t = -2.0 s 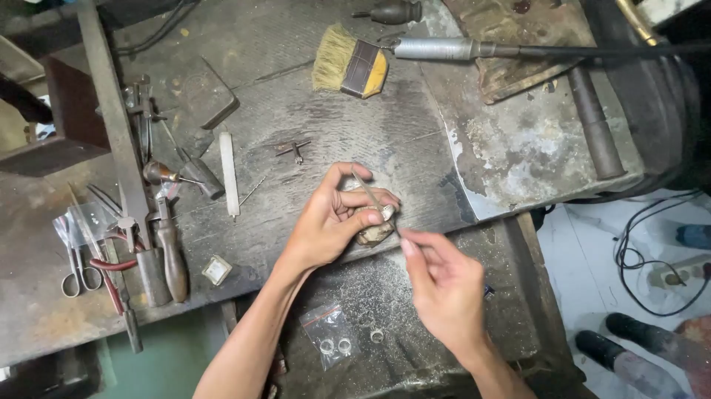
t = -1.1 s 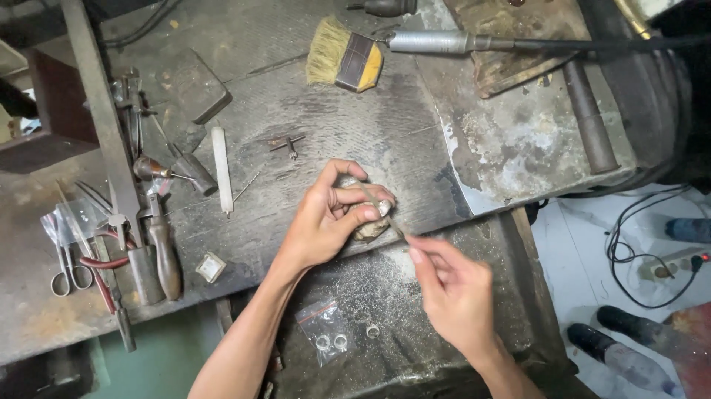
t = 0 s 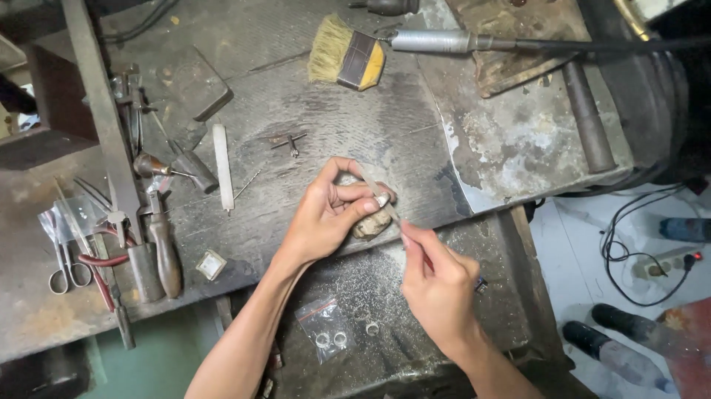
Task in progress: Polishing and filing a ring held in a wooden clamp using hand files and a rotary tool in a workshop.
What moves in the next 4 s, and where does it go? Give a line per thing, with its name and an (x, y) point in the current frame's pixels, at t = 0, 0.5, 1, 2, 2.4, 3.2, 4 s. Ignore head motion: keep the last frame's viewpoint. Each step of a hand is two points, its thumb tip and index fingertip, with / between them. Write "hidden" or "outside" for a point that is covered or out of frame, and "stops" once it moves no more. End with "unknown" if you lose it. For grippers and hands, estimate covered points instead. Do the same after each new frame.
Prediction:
needle file with red handle: (392, 214) (380, 193) (382, 197) (412, 255) (412, 252) stops
left hand: (375, 203)/(362, 180) (375, 202)/(364, 185) (374, 201)/(359, 185) (372, 201)/(353, 187) stops
right hand: (407, 240)/(405, 225) (400, 220)/(396, 208) (401, 228)/(397, 211) (420, 279)/(411, 265) (426, 285)/(419, 273) (435, 282)/(428, 269) (430, 283)/(428, 266)

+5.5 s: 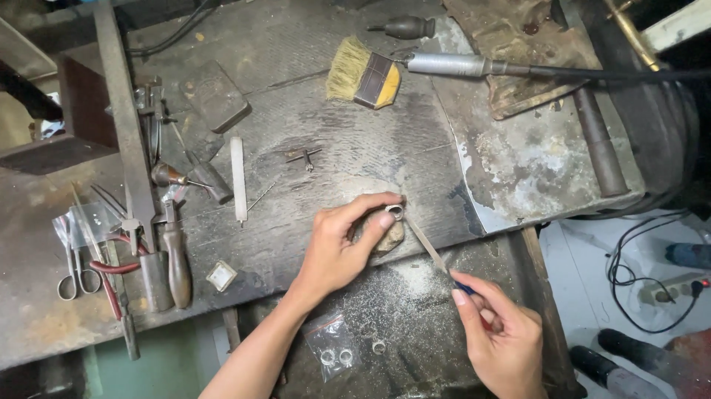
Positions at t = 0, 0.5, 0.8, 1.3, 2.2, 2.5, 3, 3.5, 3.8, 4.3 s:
silver ring: (394, 212) (396, 219) (397, 220) (395, 222) (393, 222) (392, 224) (396, 226) (387, 228) (386, 223) (381, 228)
needle file with red handle: (437, 259) (438, 255) (433, 258) (437, 256) (441, 252) (441, 255) (441, 260) (455, 259) (443, 257) (434, 270)
left hand: (389, 217)/(399, 201) (393, 219)/(404, 210) (390, 221)/(408, 212) (401, 233)/(404, 214) (396, 230)/(401, 216) (396, 233)/(402, 217) (399, 235)/(405, 219) (392, 236)/(398, 217) (392, 235)/(386, 215) (395, 245)/(392, 215)
right hand: (457, 299)/(453, 277) (462, 293)/(455, 271) (454, 289)/(446, 271) (463, 281)/(452, 263) (467, 274)/(458, 258) (472, 278)/(461, 260) (464, 285)/(458, 266) (477, 281)/(472, 263) (465, 281)/(460, 264) (452, 287)/(444, 272)

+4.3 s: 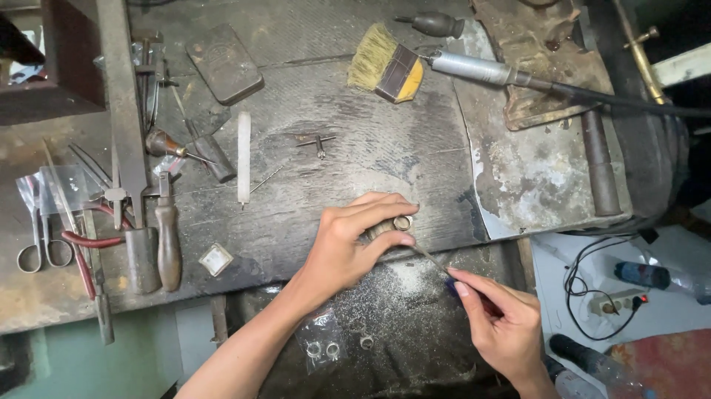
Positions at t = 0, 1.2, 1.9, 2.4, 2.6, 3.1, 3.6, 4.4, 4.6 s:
silver ring: (402, 223) (419, 217) (419, 218) (416, 218) (415, 219) (412, 216) stops
needle file with red handle: (443, 269) (452, 255) (454, 255) (453, 260) (454, 259) (453, 258) (473, 255) (458, 263) (452, 255)
left hand: (415, 242)/(415, 211) (420, 233)/(414, 214) (419, 234)/(414, 218) (420, 231)/(413, 214) (421, 232)/(410, 217) (419, 229)/(408, 214) (418, 231)/(415, 199) stops
right hand: (460, 287)/(453, 272) (467, 274)/(467, 261) (469, 272)/(468, 259) (466, 286)/(465, 269) (472, 270)/(470, 263) (469, 271)/(467, 266) (479, 284)/(487, 260) (461, 285)/(465, 275) (458, 281)/(460, 270)

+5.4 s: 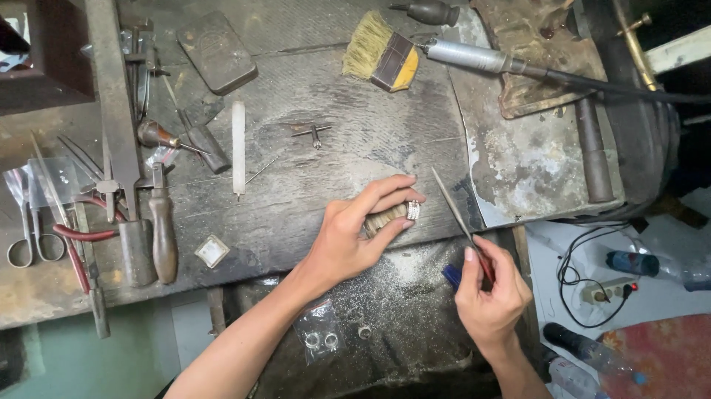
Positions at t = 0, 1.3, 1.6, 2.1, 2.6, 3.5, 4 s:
needle file with red handle: (461, 222) (435, 171) stops
left hand: (410, 220)/(411, 180) (407, 209)/(403, 173) (406, 210)/(403, 174) (414, 219)/(413, 204) (415, 219)/(415, 203) (410, 213)/(411, 201) (410, 216)/(418, 206)
right hand: (471, 253)/(479, 241) (411, 218)/(418, 216) (409, 217)/(417, 215) (423, 215)/(420, 204) (419, 220)/(416, 215) stops

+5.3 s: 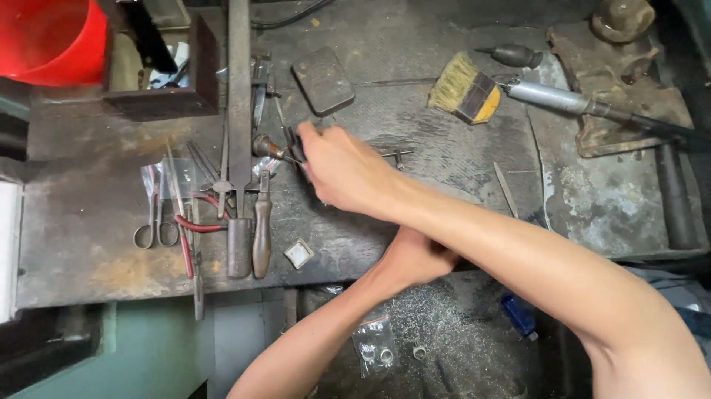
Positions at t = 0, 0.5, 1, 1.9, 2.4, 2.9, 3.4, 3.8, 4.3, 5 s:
dark folded sandpaper strip: (300, 155) (305, 171) (306, 170) (545, 245) (538, 241) (529, 242) (516, 234) (512, 234) (515, 236) (520, 238)
left hand: (465, 243)/(463, 225) (459, 249)/(466, 214) (454, 236)/(470, 225) (490, 223)/(499, 217) (489, 227)/(498, 219) (491, 225)/(502, 215) (492, 224)/(497, 216) stops
right hand: (309, 172)/(310, 146) (298, 145)/(300, 125) (281, 136)/(295, 131) (517, 244)/(516, 227) (514, 239)/(511, 224) (511, 236)/(502, 235) (505, 233)/(504, 235) (500, 234)/(501, 234) (499, 231)/(501, 231) (505, 232)/(503, 234)

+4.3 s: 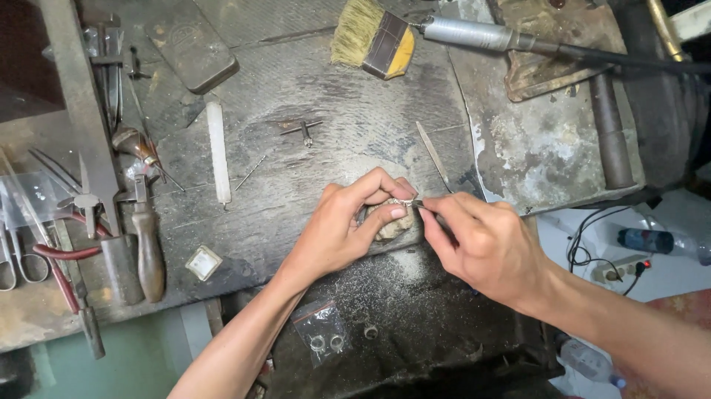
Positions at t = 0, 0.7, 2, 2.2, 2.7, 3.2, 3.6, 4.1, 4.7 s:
dark folded sandpaper strip: (435, 218) (439, 222) (417, 208) (420, 210) (433, 213) (438, 216) (439, 209) (420, 203) (422, 206)
right hand: (421, 213)/(425, 212) (427, 215)/(426, 215) (424, 214)/(432, 216) (420, 212)/(429, 214) (427, 212)/(427, 203) (431, 212)/(425, 196) (428, 212)/(423, 198) (428, 212)/(435, 208) (426, 212)/(443, 221)

